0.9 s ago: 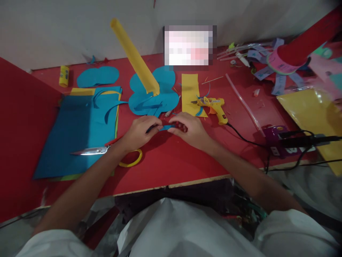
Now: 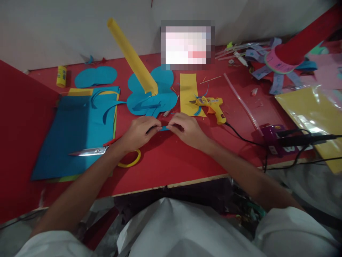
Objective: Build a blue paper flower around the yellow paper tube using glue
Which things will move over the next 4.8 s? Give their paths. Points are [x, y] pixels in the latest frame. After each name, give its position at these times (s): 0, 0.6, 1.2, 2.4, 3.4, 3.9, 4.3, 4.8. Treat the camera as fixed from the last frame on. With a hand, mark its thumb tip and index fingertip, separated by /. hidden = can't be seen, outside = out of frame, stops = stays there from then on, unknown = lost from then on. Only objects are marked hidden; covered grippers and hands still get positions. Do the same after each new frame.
right hand: [166, 125]/[171, 130] [165, 124]/[174, 132] [165, 124]/[174, 132] [165, 127]/[180, 131] [167, 127]/[185, 129] stops

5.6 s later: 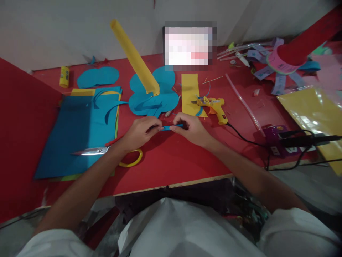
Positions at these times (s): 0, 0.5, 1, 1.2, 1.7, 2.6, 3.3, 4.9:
blue paper strip: [167, 128] [169, 120] [170, 118] [170, 119] [171, 118] [172, 121] [172, 121] [162, 120]
left hand: [164, 127]/[161, 129] [159, 121]/[157, 124] stops
right hand: [168, 127]/[177, 127] [176, 116]/[185, 122] [181, 114]/[189, 125] [180, 114]/[186, 124] [184, 111]/[181, 113] [187, 111]/[188, 114] [187, 112]/[184, 120] unknown

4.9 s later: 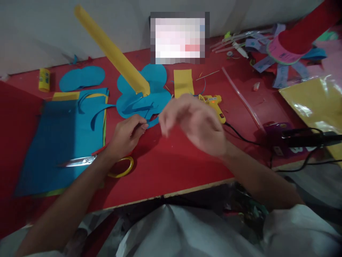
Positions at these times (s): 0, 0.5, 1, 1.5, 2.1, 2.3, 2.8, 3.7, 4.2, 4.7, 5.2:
blue paper strip: [153, 123] [154, 119] [154, 120] [146, 121] [162, 128] [161, 123] [156, 130] [154, 118] [154, 125] [156, 131] [161, 137]
yellow hot glue gun: [213, 104] [213, 104] [213, 104] [213, 104] [213, 104] [213, 104] [213, 104] [207, 102] [205, 100] [203, 97] [190, 104]
left hand: [147, 125]/[145, 129] [142, 121]/[140, 126] [137, 120]/[142, 118] [125, 115]/[126, 113] [148, 132]/[150, 131] [152, 138]/[157, 136] [151, 135]/[152, 132] [147, 130]/[147, 125] [144, 132]/[148, 129] [149, 135]/[150, 133] [141, 118]/[143, 111]

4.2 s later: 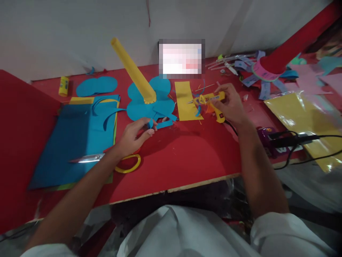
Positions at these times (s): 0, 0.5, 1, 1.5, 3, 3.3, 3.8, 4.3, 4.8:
blue paper strip: [162, 125] [164, 130] [168, 134] [168, 134] [170, 131] [173, 134] [167, 132] stops
yellow hot glue gun: [204, 107] [203, 103] [192, 109] [182, 120] [199, 104] [199, 104] [197, 110] [195, 120] [196, 122]
left hand: [154, 130]/[156, 129] [158, 133]/[157, 133] [153, 119]/[154, 114] [176, 110]/[172, 111] [174, 140]/[167, 128] [167, 135]/[172, 133] [168, 139]/[165, 135] [167, 133]/[163, 130] [167, 134]/[164, 130]

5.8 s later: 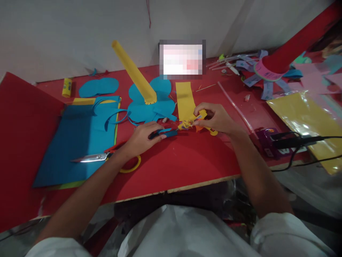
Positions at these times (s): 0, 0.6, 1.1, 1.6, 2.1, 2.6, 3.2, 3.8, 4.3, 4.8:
yellow hot glue gun: [196, 121] [208, 100] [209, 107] stops
left hand: [166, 134]/[164, 130] [167, 137]/[164, 131] [166, 137]/[165, 130] [168, 136]/[166, 130] [168, 137]/[166, 130] [163, 134]/[167, 133] [163, 135]/[168, 133] [164, 136]/[165, 134] [164, 136]/[164, 135] [163, 135]/[162, 137]
right hand: [192, 124]/[197, 118] [207, 99]/[211, 97] [185, 123]/[185, 125] [181, 131]/[178, 133] [182, 132]/[179, 134] [181, 129]/[180, 132] [178, 128]/[179, 131] [177, 130]/[179, 133] stops

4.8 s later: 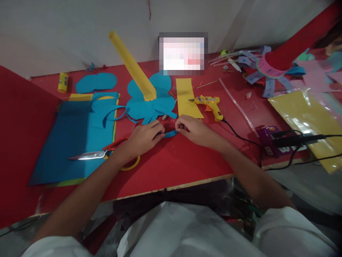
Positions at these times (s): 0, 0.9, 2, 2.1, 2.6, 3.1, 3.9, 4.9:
blue paper strip: [169, 134] [169, 127] [170, 128] [170, 128] [169, 125] [171, 129] [170, 127] [173, 132]
right hand: [178, 129]/[179, 131] [170, 126]/[176, 126] [167, 128]/[172, 130] [168, 127]/[173, 131] [194, 101]/[195, 113] [170, 133]/[168, 123] [185, 112]/[192, 122] [173, 133]/[171, 128]

